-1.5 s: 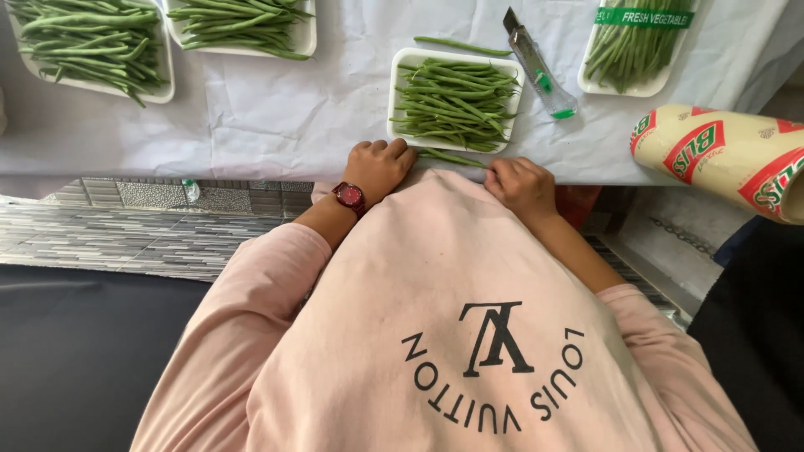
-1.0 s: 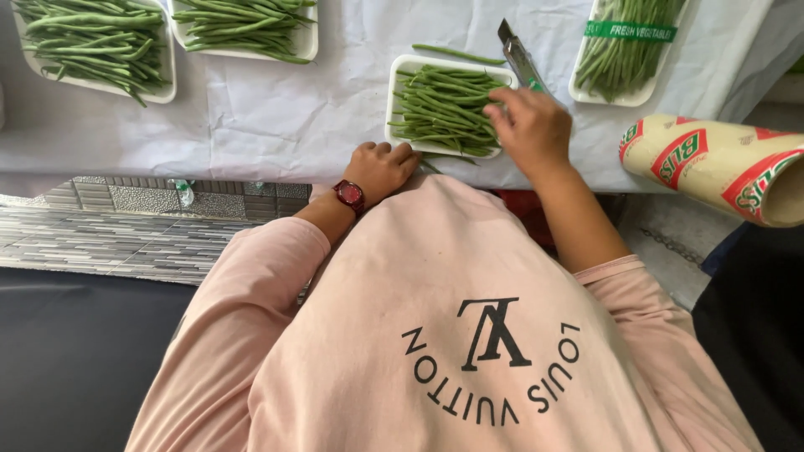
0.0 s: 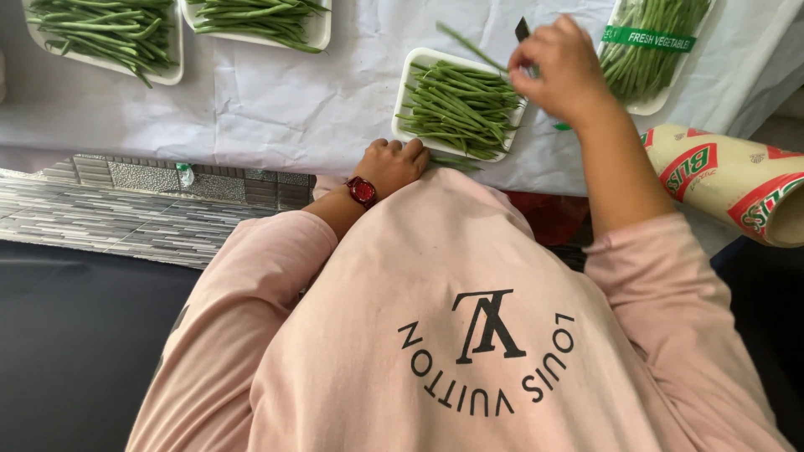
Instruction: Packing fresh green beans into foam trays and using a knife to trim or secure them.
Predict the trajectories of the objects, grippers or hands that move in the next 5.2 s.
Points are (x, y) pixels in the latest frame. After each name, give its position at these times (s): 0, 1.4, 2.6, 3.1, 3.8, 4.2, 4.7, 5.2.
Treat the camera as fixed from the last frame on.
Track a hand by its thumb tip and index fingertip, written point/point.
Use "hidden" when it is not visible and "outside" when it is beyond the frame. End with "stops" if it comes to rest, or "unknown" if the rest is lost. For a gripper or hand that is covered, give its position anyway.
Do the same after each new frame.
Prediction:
left hand: (413, 155)/(412, 162) (443, 100)/(434, 95) (438, 154)/(474, 74) (400, 105)/(392, 55) (389, 98)/(394, 87) (450, 140)/(465, 57) stops
right hand: (514, 71)/(515, 68) (528, 129)/(524, 127) (471, 157)/(487, 72) (482, 114)/(489, 109) (507, 67)/(506, 67) (496, 69)/(490, 68) (504, 71)/(488, 69) (515, 76)/(495, 77)

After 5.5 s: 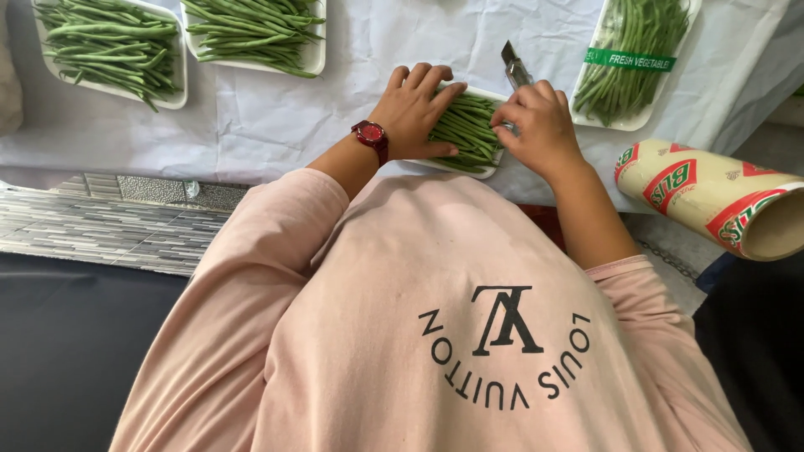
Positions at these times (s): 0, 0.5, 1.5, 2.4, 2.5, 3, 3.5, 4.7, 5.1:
left hand: (454, 152)/(462, 86) (454, 152)/(457, 113) (462, 159)/(473, 81) (458, 161)/(477, 89) (458, 160)/(474, 89) (462, 163)/(458, 106) (452, 114)/(445, 114) (430, 83)/(445, 64) (442, 187)/(467, 100)
right hand: (498, 125)/(496, 124) (498, 121)/(500, 121) (490, 145)/(499, 132) (496, 125)/(503, 123) (496, 124)/(508, 121) (494, 127)/(498, 123) (510, 133)/(509, 131) (458, 153)/(483, 81) (449, 175)/(469, 101)

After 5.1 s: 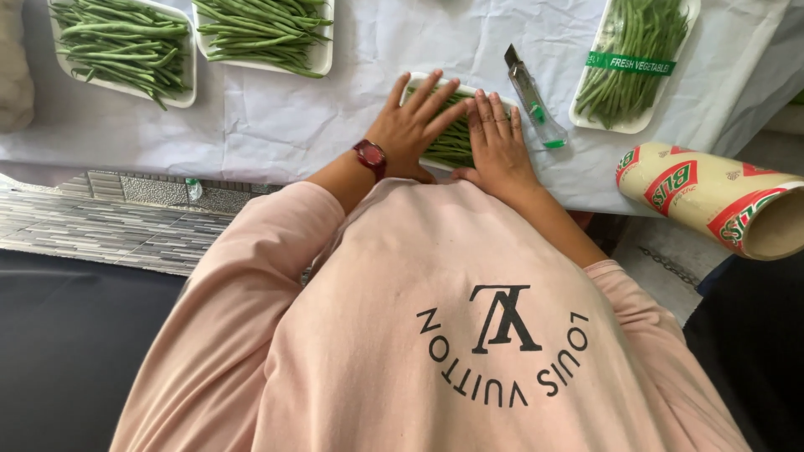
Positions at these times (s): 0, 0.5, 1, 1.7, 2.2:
white foam tray of green beans: (452, 123) (454, 124) (455, 127) (449, 123) (313, 139)
left hand: (444, 187)/(470, 101) (448, 161)/(469, 98) (436, 179)/(468, 90) (388, 92)/(399, 94) (231, 128)/(251, 124)
right hand: (451, 175)/(471, 103) (453, 159)/(473, 98) (470, 160)/(494, 89) (512, 162)/(510, 132) (400, 167)/(380, 138)

